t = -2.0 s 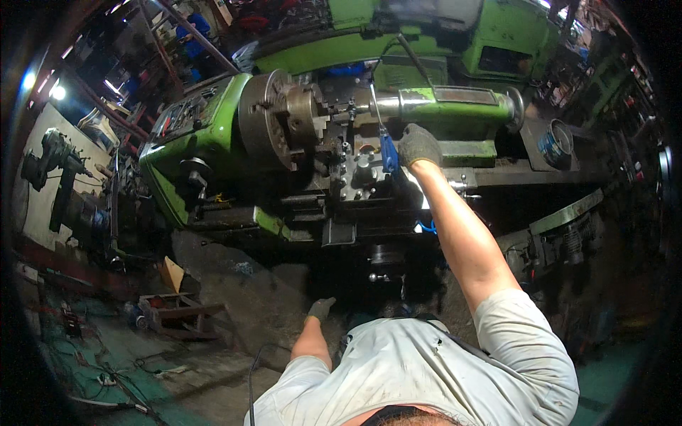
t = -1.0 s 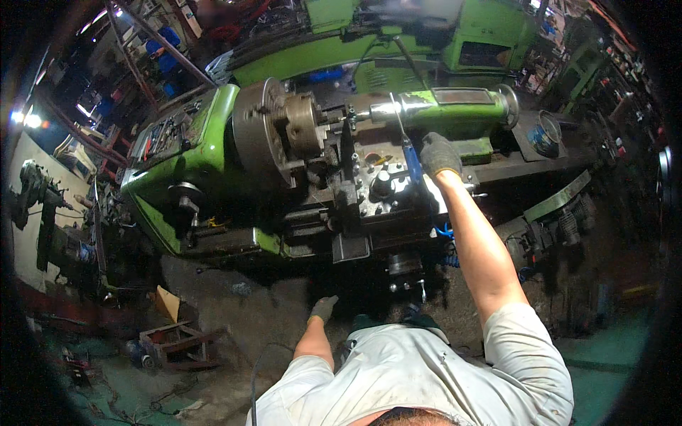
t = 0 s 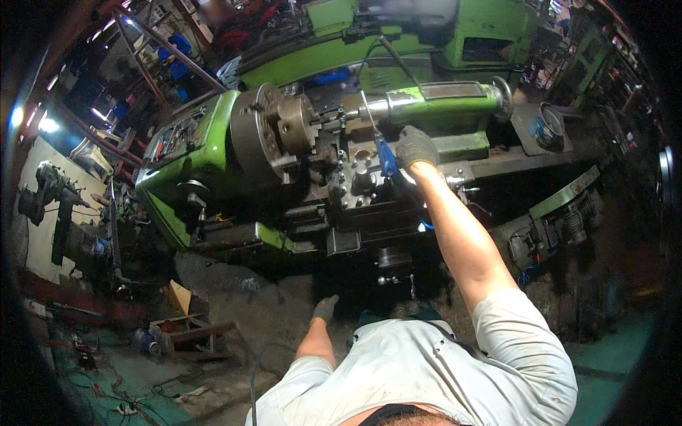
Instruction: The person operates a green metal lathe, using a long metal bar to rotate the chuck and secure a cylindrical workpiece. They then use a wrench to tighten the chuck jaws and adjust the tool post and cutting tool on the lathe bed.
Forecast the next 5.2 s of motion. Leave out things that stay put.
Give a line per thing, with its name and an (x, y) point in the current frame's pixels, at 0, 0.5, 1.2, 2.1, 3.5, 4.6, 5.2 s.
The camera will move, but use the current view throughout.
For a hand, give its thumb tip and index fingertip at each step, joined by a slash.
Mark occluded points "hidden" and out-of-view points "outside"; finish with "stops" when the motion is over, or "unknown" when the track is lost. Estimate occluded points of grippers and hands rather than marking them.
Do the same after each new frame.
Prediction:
thin bent metal control lever: hidden hidden hidden hidden (285, 243) (293, 253) (305, 235)
left hand: (337, 297)/(334, 299) (324, 287)/(321, 291) (331, 296)/(329, 296) (342, 306)/(338, 311) (285, 252)/(289, 254) (310, 266)/(295, 269) (340, 178)/(332, 169)
right hand: (402, 140)/(405, 137) (400, 142)/(404, 140) (411, 141)/(412, 139) (402, 140)/(404, 138) (499, 309)/(505, 307) (491, 259)/(503, 244) (391, 175)/(384, 145)

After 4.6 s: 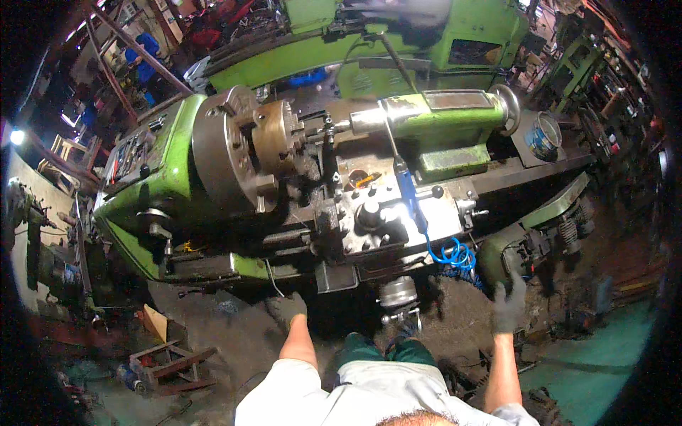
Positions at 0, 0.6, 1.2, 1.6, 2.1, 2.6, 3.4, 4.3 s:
blue air blow gun: (406, 186) (419, 201) (354, 145) (347, 148) (334, 153) (334, 152) (349, 148) (354, 135)
left hand: (294, 293)/(276, 297) (337, 210)/(325, 197) (374, 215)/(369, 198) (375, 218)/(368, 200) (373, 217)/(363, 201) (375, 216)/(362, 202) (378, 217)/(373, 199) (380, 202)/(369, 194)
right hand: (501, 286)/(513, 270) (416, 216)/(410, 177) (351, 154)/(351, 137) (345, 155)/(349, 146) (338, 163)/(339, 159) (333, 163)/(337, 155) (345, 158)/(347, 142) (346, 146)/(344, 132)

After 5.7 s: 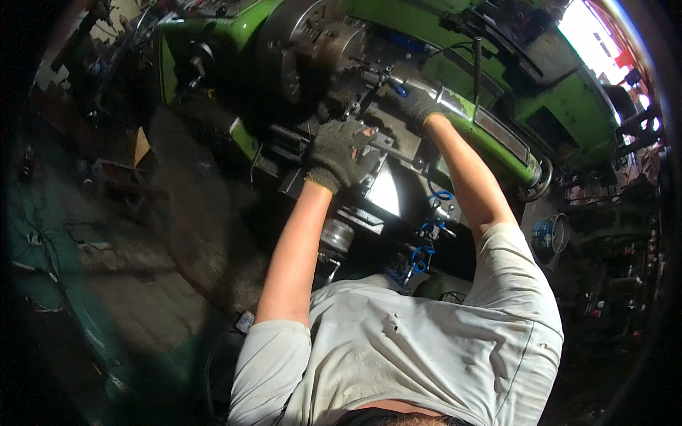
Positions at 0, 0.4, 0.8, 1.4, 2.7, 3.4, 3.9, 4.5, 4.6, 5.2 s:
blue air blow gun: (400, 89) (390, 93) (385, 98) (386, 102) (386, 103) (382, 106) stops
left hand: (374, 153)/(373, 134) (370, 153)/(372, 133) (371, 154)/(372, 133) (371, 155)/(371, 134) (370, 155)/(372, 133) (368, 154)/(372, 132) (375, 100)/(385, 87) (304, 62)/(381, 60) (331, 65)/(410, 82) (377, 69)/(445, 108)
right hand: (386, 92)/(396, 89) (380, 95)/(392, 89) (379, 102)/(392, 97) (381, 106)/(393, 98) (384, 108)/(392, 100) (382, 116)/(389, 95) (382, 116)/(390, 102) (375, 118)/(385, 106) (376, 116)/(384, 104) (380, 111)/(382, 103)

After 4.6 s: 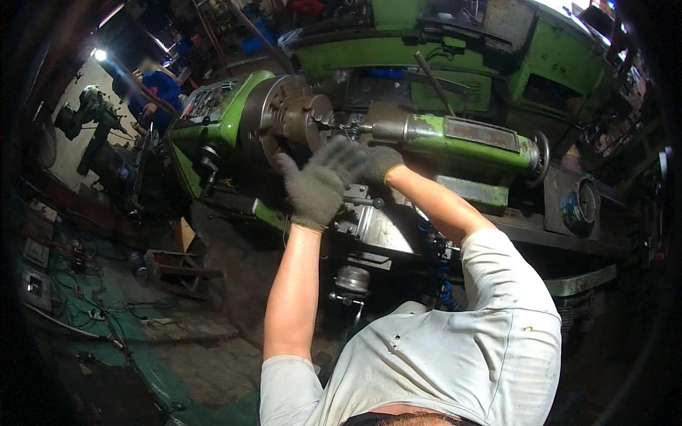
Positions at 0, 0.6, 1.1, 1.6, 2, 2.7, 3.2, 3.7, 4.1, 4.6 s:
left hand: (279, 154)/(343, 139) (309, 144)/(385, 146) (270, 138)/(334, 113) (317, 150)/(346, 141) (344, 187)/(344, 181) stops

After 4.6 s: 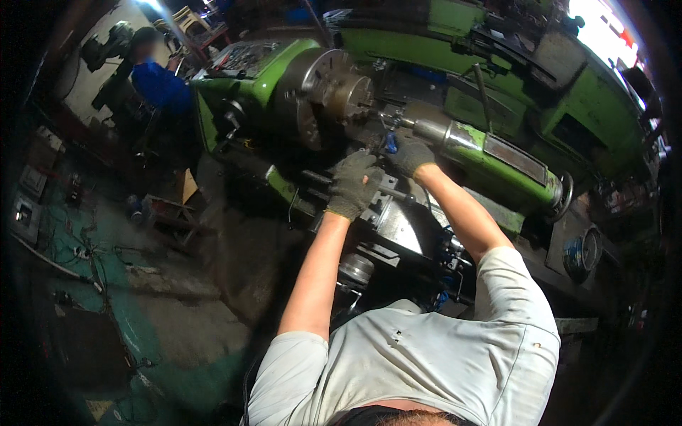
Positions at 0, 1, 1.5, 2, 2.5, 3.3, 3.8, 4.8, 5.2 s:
blue air blow gun: (390, 143) (390, 144) (397, 146) (447, 158) (396, 186) (354, 206) (354, 209) (400, 184) (467, 204)
tailstock handwheel: (562, 197) (562, 197) (562, 197) (562, 197) (562, 197) (560, 209) (559, 210) (559, 192) (559, 192)
thin bent metal control lever: (291, 209) (291, 209) (291, 209) (291, 209) (291, 209) hidden hidden (290, 202) (308, 214)
left hand: (377, 173)/(375, 164) (381, 175)/(379, 169) (380, 173)/(380, 166) (364, 197)/(361, 176) (369, 173)/(362, 157) (345, 187)/(344, 180) (346, 186)/(341, 178) (288, 207)/(283, 209) (308, 227)/(307, 233)
right hand: (389, 147)/(399, 139) (387, 151)/(398, 141) (391, 154)/(404, 139) (415, 159)/(440, 139) (481, 244)/(499, 235) (567, 186)/(572, 179) (565, 208)/(569, 203) (451, 175)/(457, 166) (501, 208)/(509, 204)

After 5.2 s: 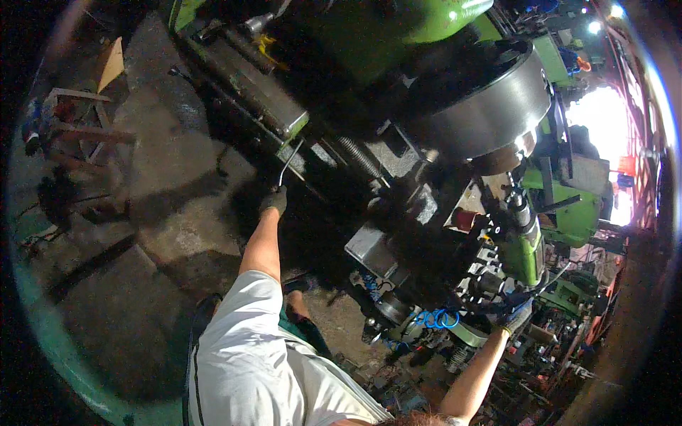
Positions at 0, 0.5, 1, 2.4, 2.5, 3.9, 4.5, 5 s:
long metal bar: hidden hidden hidden hidden hidden outside (534, 300) (549, 241)
round steel lathe chuck: (485, 112) (485, 112) (485, 112) (485, 112) (485, 112) (485, 112) (485, 112) (503, 102)
left hand: (284, 188)/(276, 191) (304, 174)/(296, 178) outside (271, 136)/(278, 143) (269, 127)/(277, 134) (370, 19)/outside (468, 245)/(499, 239) (505, 141)/(531, 98)
right hand: (517, 290)/(519, 286) (520, 288)/(513, 287) (508, 281)/(508, 276) (315, 343)/(313, 346) (318, 337)/(311, 340) (597, 314)/(618, 296) (525, 291)/(527, 284) (540, 269)/(545, 275)

